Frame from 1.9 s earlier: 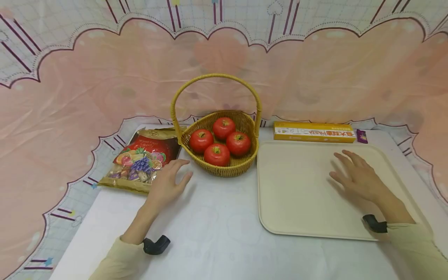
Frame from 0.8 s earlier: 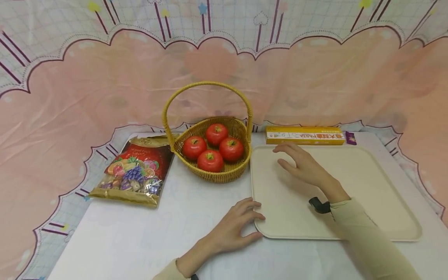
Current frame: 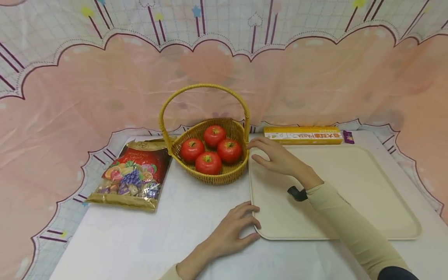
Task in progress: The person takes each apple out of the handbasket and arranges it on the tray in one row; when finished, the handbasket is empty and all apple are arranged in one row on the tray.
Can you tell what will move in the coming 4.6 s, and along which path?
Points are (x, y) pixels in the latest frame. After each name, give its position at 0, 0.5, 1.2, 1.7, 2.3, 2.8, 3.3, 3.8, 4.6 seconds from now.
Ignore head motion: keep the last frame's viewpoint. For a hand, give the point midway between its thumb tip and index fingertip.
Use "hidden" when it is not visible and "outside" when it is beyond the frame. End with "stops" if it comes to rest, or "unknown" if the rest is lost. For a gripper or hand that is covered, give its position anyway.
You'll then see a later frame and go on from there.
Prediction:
right hand: (245, 153) (238, 155) (229, 154) (226, 155) (221, 154) (216, 157) stops

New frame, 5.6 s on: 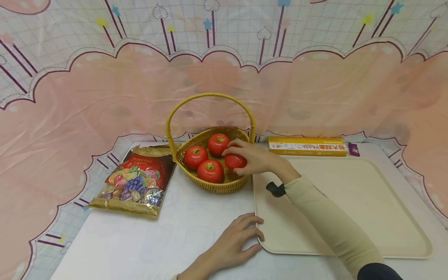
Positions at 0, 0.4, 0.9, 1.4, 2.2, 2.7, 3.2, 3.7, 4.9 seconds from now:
red apple: (236, 161) (239, 160) (245, 158) (255, 158) (271, 160) (277, 163) stops
left hand: (257, 244) (257, 244) (258, 247) (258, 245) (260, 245) (261, 246) (261, 227) (258, 216) (259, 224)
right hand: (224, 163) (227, 161) (233, 159) (244, 159) (259, 161) (264, 162) (265, 163) (265, 161) (257, 155)

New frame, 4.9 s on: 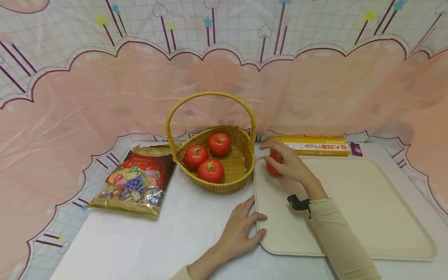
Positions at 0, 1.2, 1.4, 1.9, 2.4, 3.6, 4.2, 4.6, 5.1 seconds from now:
right hand: (258, 154) (225, 164) (222, 165) (214, 169) (207, 172) (201, 176) stops

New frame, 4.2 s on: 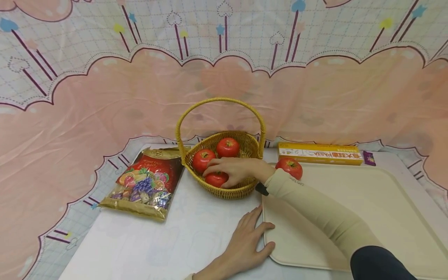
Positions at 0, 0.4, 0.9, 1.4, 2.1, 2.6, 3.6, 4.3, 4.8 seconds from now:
red apple: (217, 178) (216, 178) (218, 177) (223, 173) (231, 169) (241, 169) (254, 170) (266, 168) (273, 166)
right hand: (207, 182) (207, 183) (208, 181) (212, 174) (221, 170) (230, 170) (245, 171) (257, 169) (263, 166)

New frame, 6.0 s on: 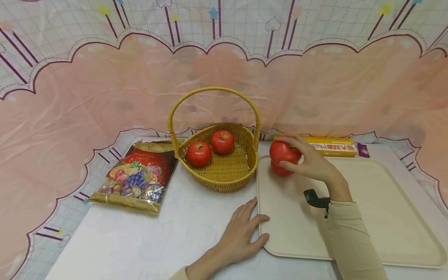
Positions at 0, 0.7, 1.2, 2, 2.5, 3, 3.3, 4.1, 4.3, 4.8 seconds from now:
red apple: (285, 154) (294, 151) (302, 152) (310, 153) (314, 154) (315, 158) (314, 159) stops
right hand: (273, 153) (283, 148) (290, 150) (297, 150) (300, 152) (302, 154) (302, 156) (299, 158) (299, 158) (298, 149)

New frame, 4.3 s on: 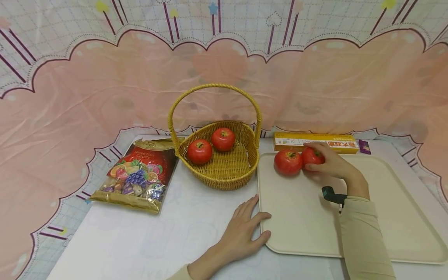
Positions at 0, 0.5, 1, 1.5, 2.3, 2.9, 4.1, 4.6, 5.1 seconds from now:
right hand: (300, 155) (300, 146) (286, 144) (260, 147) (236, 151) (227, 147) (216, 138) (213, 139) (212, 142)

